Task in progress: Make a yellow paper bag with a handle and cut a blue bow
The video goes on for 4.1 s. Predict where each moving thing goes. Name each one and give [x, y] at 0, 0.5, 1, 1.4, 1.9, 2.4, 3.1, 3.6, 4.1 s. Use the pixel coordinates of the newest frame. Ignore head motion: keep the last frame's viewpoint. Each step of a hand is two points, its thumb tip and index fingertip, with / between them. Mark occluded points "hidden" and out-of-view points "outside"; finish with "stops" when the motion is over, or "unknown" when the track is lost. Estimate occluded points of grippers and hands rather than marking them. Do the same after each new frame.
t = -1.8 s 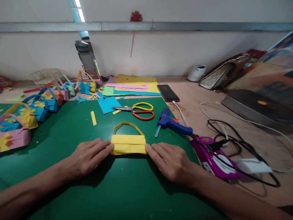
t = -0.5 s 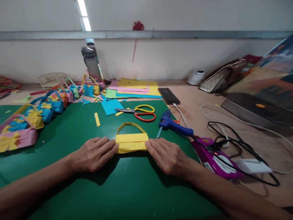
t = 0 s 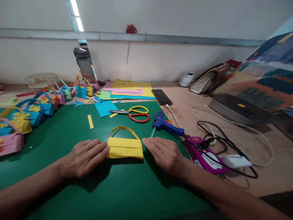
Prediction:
left hand: [101, 157]/[109, 151] [99, 154]/[108, 150] [101, 155]/[109, 151] [102, 154]/[108, 150] [102, 153]/[109, 150] [102, 154]/[109, 150] [102, 158]/[109, 154] [115, 160]/[118, 138] [111, 154]/[117, 141]
right hand: [150, 145]/[142, 142] [149, 155]/[142, 150] [149, 156]/[142, 151] [150, 154]/[143, 150] [150, 154]/[143, 150] [149, 158]/[141, 152] [148, 157]/[142, 153] [135, 155]/[132, 137] [136, 155]/[131, 131]

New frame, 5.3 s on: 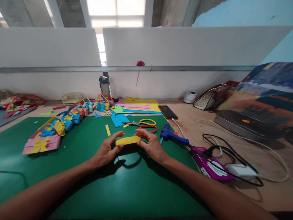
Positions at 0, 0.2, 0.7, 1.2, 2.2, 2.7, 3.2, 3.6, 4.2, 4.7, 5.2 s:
yellow paper bag with handle: [128, 141] [129, 139] [130, 139] [131, 138] [122, 132] [116, 133] stops
left hand: [122, 143]/[124, 133] [125, 137]/[127, 138] [124, 134]/[126, 135] [123, 138]/[124, 136] [116, 136]/[114, 130] [109, 130]/[105, 124] [135, 149]/[139, 147] [136, 147]/[138, 146] [137, 151]/[137, 151] [136, 154]/[137, 152] [136, 155]/[137, 155]
right hand: [137, 141]/[134, 130] [136, 135]/[134, 129] [136, 132]/[135, 129] [136, 132]/[136, 129] [138, 132]/[138, 127] [138, 133]/[139, 128] [130, 113]/[129, 109] [123, 116]/[123, 114] [126, 122]/[126, 119] [123, 125]/[124, 125] [122, 121]/[123, 124]

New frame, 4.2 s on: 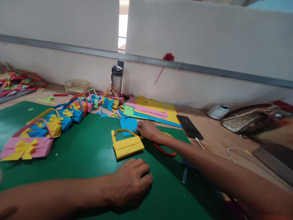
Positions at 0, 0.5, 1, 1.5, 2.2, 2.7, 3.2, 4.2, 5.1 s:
blue paper square: [130, 125] [128, 126] [128, 122] [128, 123] [128, 125] [128, 122] [128, 119] [142, 161] [149, 218]
left hand: [149, 184]/[149, 182] [148, 189]/[149, 185] [148, 193]/[149, 189] [149, 194]/[147, 189] [148, 195]/[147, 190] [134, 143]/[139, 144] [120, 118]/[120, 113] [132, 158]/[132, 162] outside
right hand: [136, 131]/[136, 126] [132, 135]/[132, 134] [132, 129]/[132, 132] [130, 132]/[129, 128] [125, 135]/[128, 131] [131, 130]/[130, 131] [136, 123]/[133, 127] [152, 161]/[149, 169] outside

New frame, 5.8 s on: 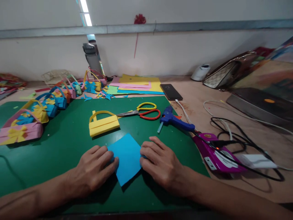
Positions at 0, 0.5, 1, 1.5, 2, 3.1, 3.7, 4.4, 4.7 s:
blue paper square: [127, 159] [130, 151] [128, 154] [132, 151] [133, 153] [134, 153] [134, 153] [135, 153] [139, 157]
left hand: [112, 165]/[119, 161] [122, 161]/[123, 164] [116, 154]/[119, 150] [135, 194]/[139, 167] [134, 178]/[142, 163] [135, 186]/[141, 159] [137, 187]/[141, 158] [137, 190]/[142, 156] [133, 184]/[142, 159]
right hand: [143, 158]/[142, 162] [140, 158]/[137, 167] [138, 152]/[135, 153] [143, 149]/[137, 148] [141, 145]/[144, 156] [142, 144]/[144, 155] [143, 144]/[145, 155] [142, 146]/[145, 154] [147, 152]/[153, 158]

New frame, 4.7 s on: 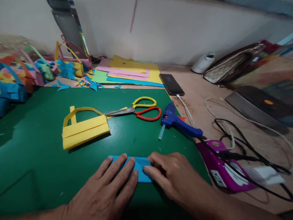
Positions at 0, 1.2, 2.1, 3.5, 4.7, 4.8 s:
blue paper square: [135, 169] [133, 169] [131, 166] [127, 165] [114, 154] [121, 159]
left hand: [127, 205]/[139, 173] [126, 208]/[139, 175] outside/[140, 175] [111, 203]/[113, 169] [110, 149]/[94, 158] [114, 154]/[100, 161]
right hand: [145, 163]/[152, 172] [149, 159]/[152, 166] [151, 189]/[140, 172] [149, 184]/[147, 178] [154, 129]/[152, 138] [145, 137]/[143, 140]

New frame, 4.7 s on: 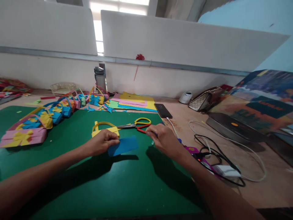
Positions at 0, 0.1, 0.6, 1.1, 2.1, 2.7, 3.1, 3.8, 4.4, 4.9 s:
blue paper square: [123, 145] [127, 148] [130, 157] [140, 144] [127, 149] [132, 152] [134, 152] stops
left hand: [121, 142]/[112, 147] [123, 144]/[115, 149] [131, 150]/[129, 154] [122, 146]/[119, 148] [130, 142]/[129, 142] [136, 149]/[139, 152] [136, 152]/[136, 153] [134, 156]/[131, 164] [134, 154]/[130, 156] [133, 150]/[132, 156]
right hand: [146, 131]/[145, 138] [141, 135]/[140, 139] [136, 145]/[137, 154] [148, 133]/[151, 143] [133, 158]/[126, 158] [135, 147]/[137, 154] [137, 146]/[140, 154] stops

